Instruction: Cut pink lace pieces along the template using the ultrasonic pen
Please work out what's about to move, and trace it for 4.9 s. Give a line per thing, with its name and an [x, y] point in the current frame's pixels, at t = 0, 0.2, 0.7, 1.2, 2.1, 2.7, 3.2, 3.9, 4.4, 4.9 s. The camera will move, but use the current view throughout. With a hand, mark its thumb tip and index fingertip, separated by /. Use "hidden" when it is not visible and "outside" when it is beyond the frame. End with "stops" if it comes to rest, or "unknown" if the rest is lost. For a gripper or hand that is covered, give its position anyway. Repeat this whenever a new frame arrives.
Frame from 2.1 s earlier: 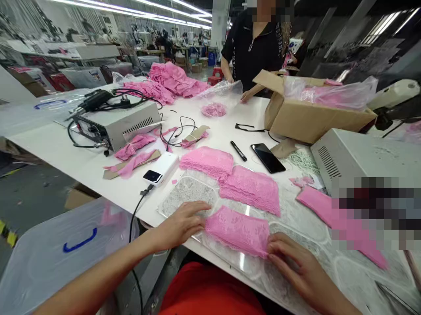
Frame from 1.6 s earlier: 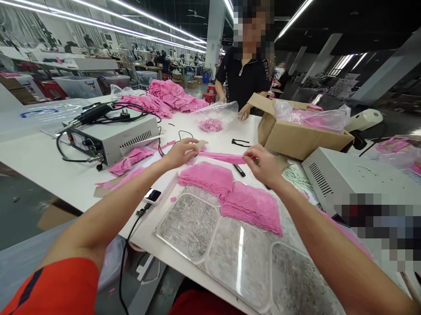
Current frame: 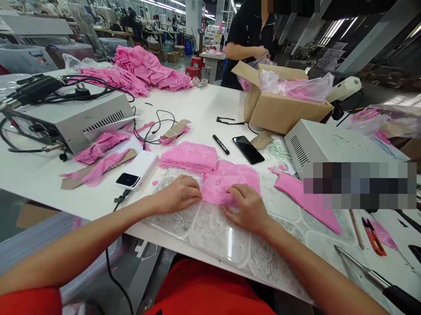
pink lace piece: [220, 189] [216, 201] [217, 223] [217, 222] [215, 222] [202, 228] [220, 214] [217, 214] [217, 212] [215, 221]
left hand: [200, 198]/[200, 202] [193, 213]/[193, 217] [183, 224]/[184, 231] [183, 222]/[187, 226] [179, 224]/[183, 226] [181, 225]/[183, 219] [180, 229]/[182, 225] [178, 229]/[179, 232] [178, 223]/[179, 228] [179, 227]/[180, 226]
right hand: [226, 202]/[226, 192] [230, 207]/[225, 209] [247, 235]/[240, 231] [246, 215]/[245, 217] [230, 234]/[225, 233] [192, 213]/[194, 217] [194, 226]/[189, 223] [195, 226]/[191, 226] [185, 228]/[184, 223] [222, 212]/[225, 213]

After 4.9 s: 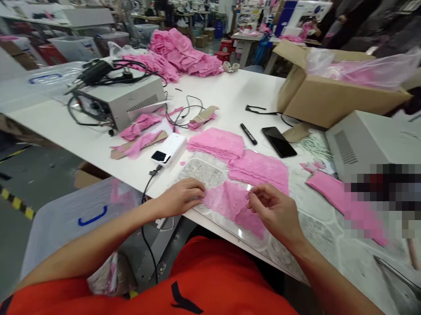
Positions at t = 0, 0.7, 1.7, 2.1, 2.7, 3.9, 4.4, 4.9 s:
pink lace piece: [237, 202] [311, 235] [310, 259] stops
pink lace piece: [216, 201] [269, 196] stops
plain pink fabric piece: hidden hidden hidden hidden [340, 189] [329, 243] [304, 222] [306, 220]
left hand: [204, 201]/[204, 201] [270, 232]/[283, 228] [318, 178]/[318, 180] [323, 176]/[315, 180] [336, 179]/[333, 173] [295, 233]/[287, 238] [364, 292]/[350, 274] [354, 265]/[352, 273]
right hand: [249, 194]/[250, 196] [374, 277]/[367, 281] [399, 260]/[399, 247] [394, 239]/[386, 228] [350, 204]/[348, 200] [377, 281]/[368, 266] [384, 281]/[374, 269] [396, 286]/[384, 277]

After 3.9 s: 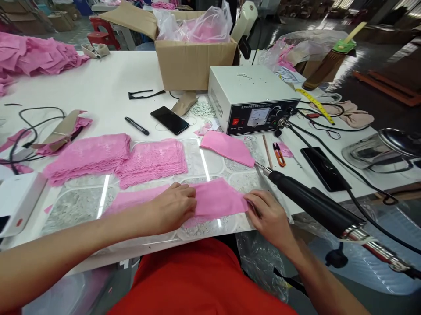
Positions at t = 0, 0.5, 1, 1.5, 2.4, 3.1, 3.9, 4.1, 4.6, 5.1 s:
plain pink fabric piece: [217, 199] [203, 192] [200, 191] [198, 190] [197, 190] [218, 202] [213, 202] [215, 199] stops
plain pink fabric piece: hidden hidden hidden hidden hidden [167, 198] [130, 215] [134, 213] [132, 211] [146, 204]
left hand: [193, 209]/[186, 220] [248, 216]/[241, 208] [240, 200]/[241, 207] [236, 198]/[240, 204] [236, 200]/[239, 206] [149, 184]/[148, 187] [164, 216]/[174, 212] [188, 218]/[192, 215] [184, 215]/[193, 208] [183, 206]/[201, 201]
right hand: [249, 203]/[241, 198] [251, 201]/[245, 197] [254, 201]/[248, 200] [249, 201]/[247, 201] [250, 200]/[247, 203] [251, 206]/[252, 209] [250, 204]/[252, 207] [251, 204]/[253, 208] [252, 203]/[253, 206] [257, 207]/[249, 200]

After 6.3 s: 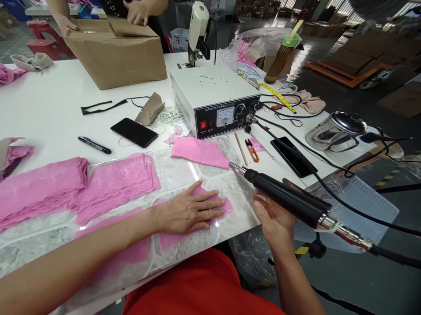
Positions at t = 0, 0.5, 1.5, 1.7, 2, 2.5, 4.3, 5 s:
black ultrasonic pen: [291, 199] [302, 205] [338, 227] [337, 226] [337, 225] [337, 227] [258, 250] [213, 271]
left hand: [210, 227]/[225, 214] [210, 227]/[225, 215] [211, 227]/[228, 217] [212, 227]/[227, 216] [212, 228]/[228, 217] [211, 229]/[224, 216] [168, 250]/[177, 233] [169, 248]/[177, 230]

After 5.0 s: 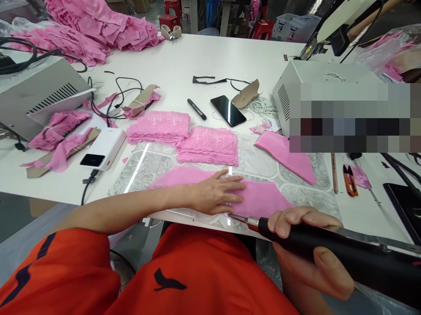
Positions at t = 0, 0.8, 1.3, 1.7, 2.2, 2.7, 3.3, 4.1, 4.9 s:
plain pink fabric piece: [182, 179] [182, 179] [182, 179] [185, 179] [191, 189] [196, 188] [194, 187] stops
black ultrasonic pen: [342, 255] [340, 257] [338, 258] [327, 253] [308, 241] [301, 230] [302, 225] [299, 226] [297, 225]
left hand: [233, 211]/[240, 202] [231, 210]/[240, 203] [231, 211]/[239, 203] [220, 200]/[229, 197] [194, 209]/[207, 195] [189, 175]/[197, 171] [182, 170]/[182, 175] [179, 177]/[185, 174] [181, 178]/[188, 178]
right hand: [322, 248]/[311, 225] [320, 252]/[313, 229] [314, 255]/[310, 238] [318, 253]/[313, 232] [296, 242]/[291, 220] [285, 225]/[281, 207] [282, 218]/[279, 200] [282, 220]/[278, 202] [280, 219]/[274, 200]

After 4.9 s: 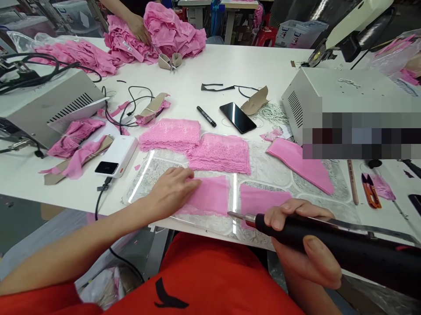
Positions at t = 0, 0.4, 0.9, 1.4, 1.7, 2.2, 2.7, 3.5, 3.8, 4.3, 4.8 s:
black ultrasonic pen: [333, 246] [335, 250] [334, 246] [332, 246] [331, 246] [333, 247] [332, 246] [327, 251] [328, 251] [325, 248] [321, 245]
left hand: [195, 187]/[201, 186] [213, 205]/[220, 203] [203, 184]/[205, 180] [185, 185]/[182, 191] [203, 190]/[203, 189] [205, 181]/[202, 186] [205, 188]/[204, 190] [208, 221]/[221, 217] [210, 223]/[220, 216] stops
right hand: [312, 237]/[303, 216] [311, 241]/[305, 219] [316, 244]/[307, 220] [312, 239]/[305, 217] [312, 241]/[305, 218] [310, 236]/[305, 217] [310, 235]/[304, 215] [307, 242]/[303, 223] [310, 243]/[304, 223] [305, 240]/[301, 220] [302, 239]/[298, 219]

